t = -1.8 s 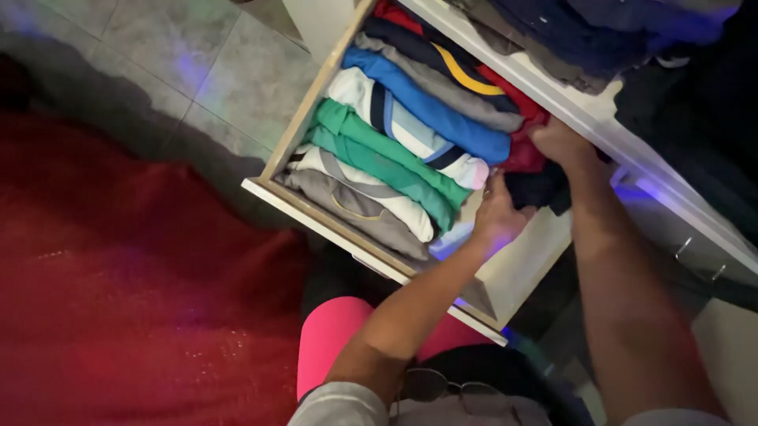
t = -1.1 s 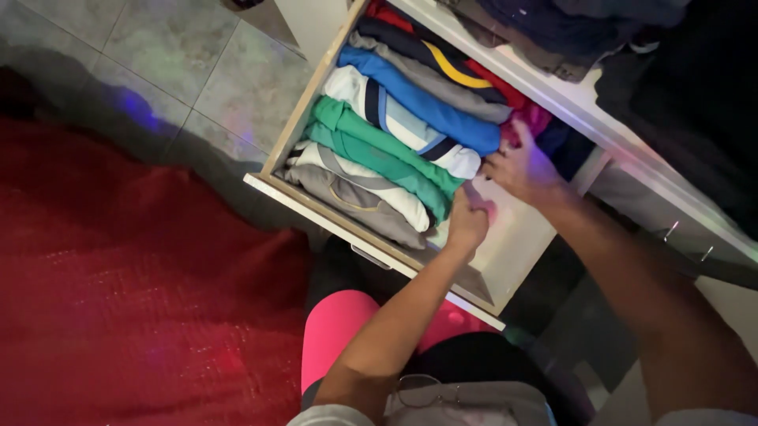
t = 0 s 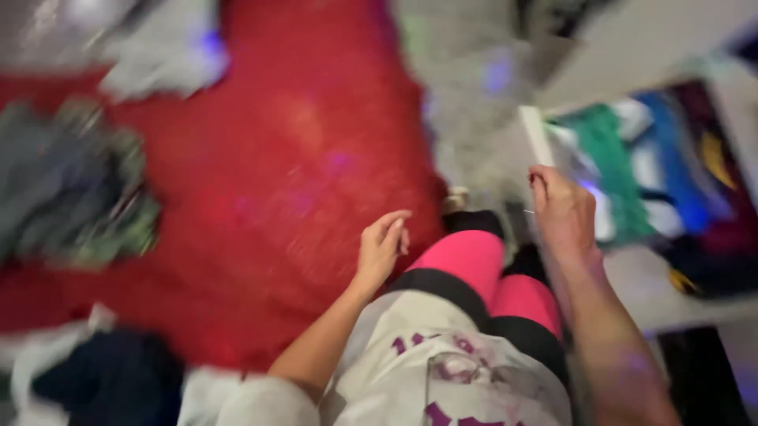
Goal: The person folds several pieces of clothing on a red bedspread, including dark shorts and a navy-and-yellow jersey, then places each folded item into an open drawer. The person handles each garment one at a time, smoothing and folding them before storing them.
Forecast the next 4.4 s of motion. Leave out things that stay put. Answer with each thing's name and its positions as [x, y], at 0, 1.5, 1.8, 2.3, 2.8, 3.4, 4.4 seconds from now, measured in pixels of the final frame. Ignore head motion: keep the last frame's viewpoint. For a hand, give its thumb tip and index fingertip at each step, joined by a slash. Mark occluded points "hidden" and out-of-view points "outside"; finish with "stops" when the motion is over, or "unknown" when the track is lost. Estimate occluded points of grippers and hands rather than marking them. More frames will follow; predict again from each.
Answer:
dark shorts with teal stripe: [109, 381] outside [2, 278] [60, 196] [136, 181] [57, 98] [23, 110]
left hand: [399, 222]/[411, 214] [26, 298]/[5, 305] [19, 215]/outside [71, 62]/[46, 60] [218, 110]/[170, 41] outside outside
right hand: [538, 183]/[532, 173] [290, 243]/[280, 205] [170, 225]/[84, 172] [184, 55]/[143, 17] [196, 56]/outside outside outside

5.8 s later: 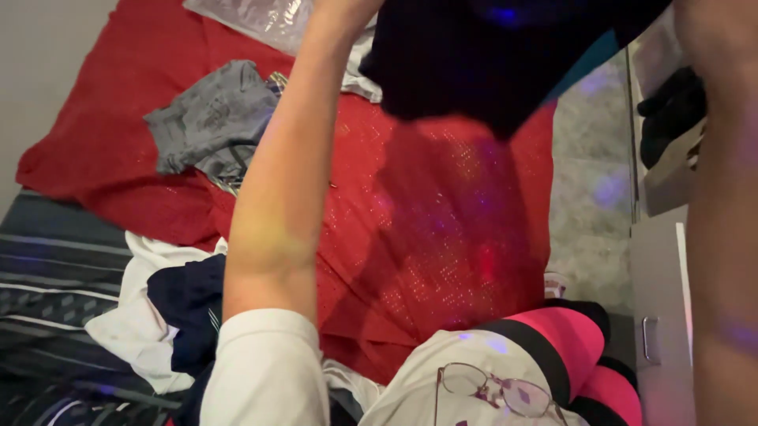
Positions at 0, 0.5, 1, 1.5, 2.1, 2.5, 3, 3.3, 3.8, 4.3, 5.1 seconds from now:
dark shorts with teal stripe: [491, 53] [444, 195] [444, 200] [442, 187] [444, 193] [438, 206] [437, 198] [438, 205] [441, 212] [441, 207] [445, 185]
left hand: [412, 52]/[430, 26] [390, 271]/[403, 261] [392, 267]/[399, 257] [395, 254]/[383, 211] [384, 262]/[393, 248] [385, 256]/[384, 246] [414, 228]/[420, 222] [430, 256]/[443, 236] [406, 231]/[399, 218] [430, 253]/[434, 219] [435, 209]/[434, 171]

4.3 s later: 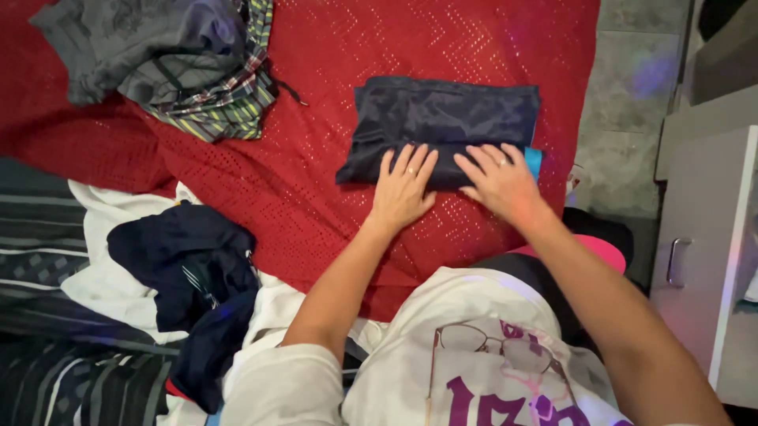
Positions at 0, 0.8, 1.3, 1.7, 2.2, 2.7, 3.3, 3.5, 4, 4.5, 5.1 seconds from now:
dark shorts with teal stripe: [443, 137] [449, 107] [443, 106] [448, 150] [446, 160] [449, 112] [445, 142] [454, 139] [445, 145] [438, 131] [466, 129]
left hand: [432, 195]/[435, 154] [436, 139]/[434, 88] [418, 141]/[412, 72] [408, 174]/[375, 167] [386, 81]/[377, 71] [414, 153]/[404, 126] [354, 135]/[344, 138] [363, 120]/[347, 124] [343, 115]/[340, 122] [366, 131]/[361, 129] [466, 205]/[442, 148]
right hand: [463, 189]/[457, 158] [486, 134]/[467, 104] [476, 118]/[496, 68] [521, 151]/[530, 150] [521, 106]/[528, 100] [455, 185]/[462, 143] [430, 268]/[429, 263] [425, 230]/[422, 220] [380, 99]/[380, 80] [365, 64]/[384, 18] [463, 42]/[459, 14]

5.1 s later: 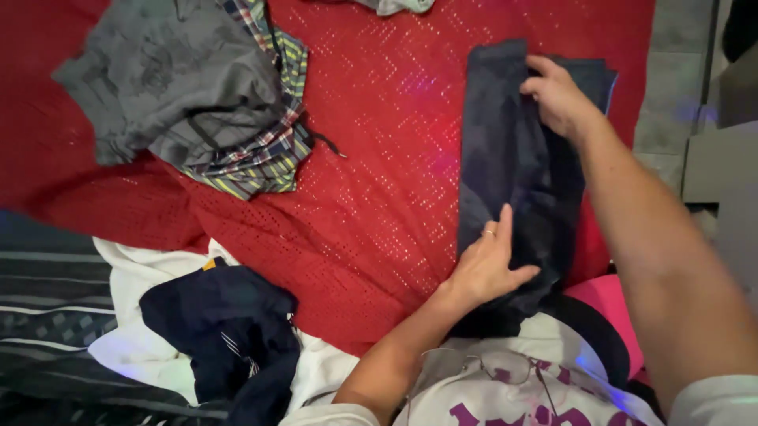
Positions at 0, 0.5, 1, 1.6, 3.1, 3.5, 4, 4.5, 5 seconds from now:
dark shorts with teal stripe: [525, 183] [535, 193] [531, 233] [538, 247] [532, 200] [537, 177] [527, 199] [527, 194] [522, 186]
left hand: [532, 269]/[500, 204] [497, 292]/[480, 253] [485, 326]/[462, 280] [530, 346]/[523, 309] [495, 278]/[529, 264] [495, 246]/[513, 217] [478, 269]/[506, 237] [490, 230]/[485, 218] [479, 193]/[471, 192]
right hand: [519, 89]/[512, 58] [602, 154]/[620, 148] [514, 341]/[503, 316] [528, 352]/[508, 330] [524, 258]/[519, 230] [536, 267]/[532, 247] [542, 283]/[523, 245] [554, 250]/[545, 212] [560, 201]/[570, 185]

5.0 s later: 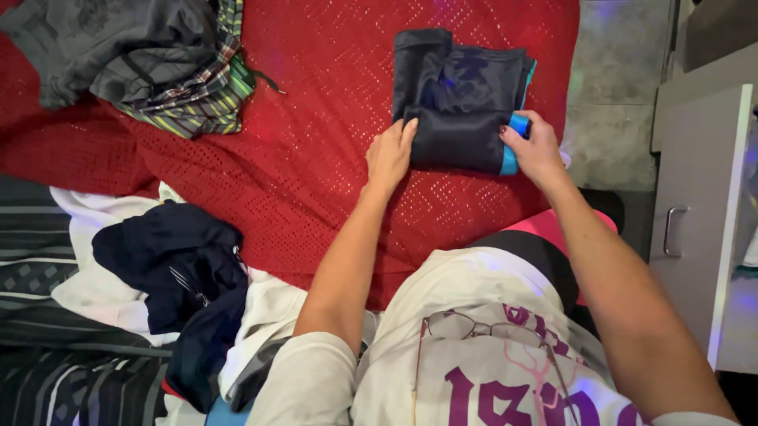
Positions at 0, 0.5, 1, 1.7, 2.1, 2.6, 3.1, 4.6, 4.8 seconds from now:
dark shorts with teal stripe: [459, 116] [464, 123] [468, 125] [463, 108] [467, 97] [464, 149] [463, 129] [744, 222] outside
left hand: [411, 119]/[409, 125] [459, 101]/[441, 98] [490, 108]/[475, 113] [465, 181]/[485, 133] [453, 132]/[476, 109] [434, 180]/[457, 141] [430, 113]/[391, 92] [654, 208]/[645, 186] outside
right hand: [500, 132]/[511, 116] [500, 178]/[499, 152] [501, 177]/[502, 153] [496, 129]/[500, 123] [484, 134]/[491, 89] [485, 175]/[469, 141] [492, 135]/[503, 102] outside/[727, 231] outside

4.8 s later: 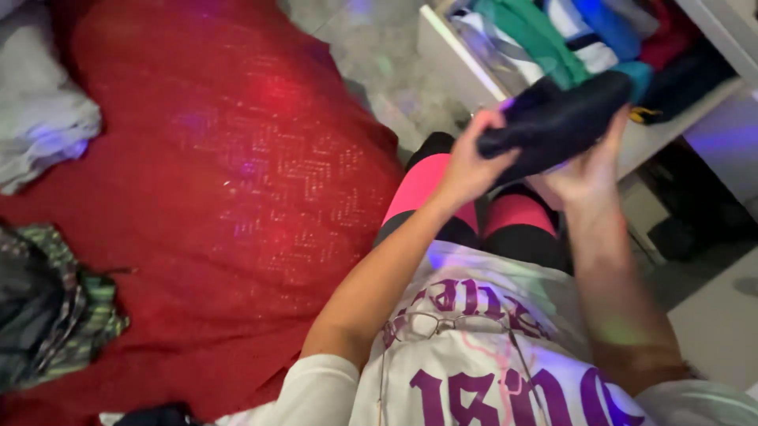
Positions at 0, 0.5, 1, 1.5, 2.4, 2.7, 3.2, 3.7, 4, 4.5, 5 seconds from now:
dark shorts with teal stripe: [559, 122] [632, 97] [603, 100] [616, 113] [621, 140] [626, 124] [612, 137] hidden hidden hidden hidden
navy garment with thin green and white stripes: [160, 417] [160, 417] [160, 417] [160, 417] [160, 417] [160, 417] [160, 417] [160, 417] [160, 417] [160, 417] [139, 383]
left hand: [515, 149]/[499, 127] [579, 132]/[609, 95] [562, 138]/[572, 120] [572, 142]/[571, 118] [608, 175]/[623, 139] [615, 168]/[602, 120] [503, 156]/[496, 126] [301, 271]/[267, 257] [273, 302]/[236, 299] [147, 413]/outside [158, 375]/[117, 399]
right hand: [619, 105]/[539, 91] [651, 78]/[603, 84] [615, 105]/[601, 118] [593, 122]/[636, 122] [654, 165]/[709, 142] [639, 150]/[692, 132] [505, 126]/[526, 89] [310, 249]/[280, 226] [317, 269]/[287, 244] [313, 271]/[290, 243] [317, 275]/[293, 245]

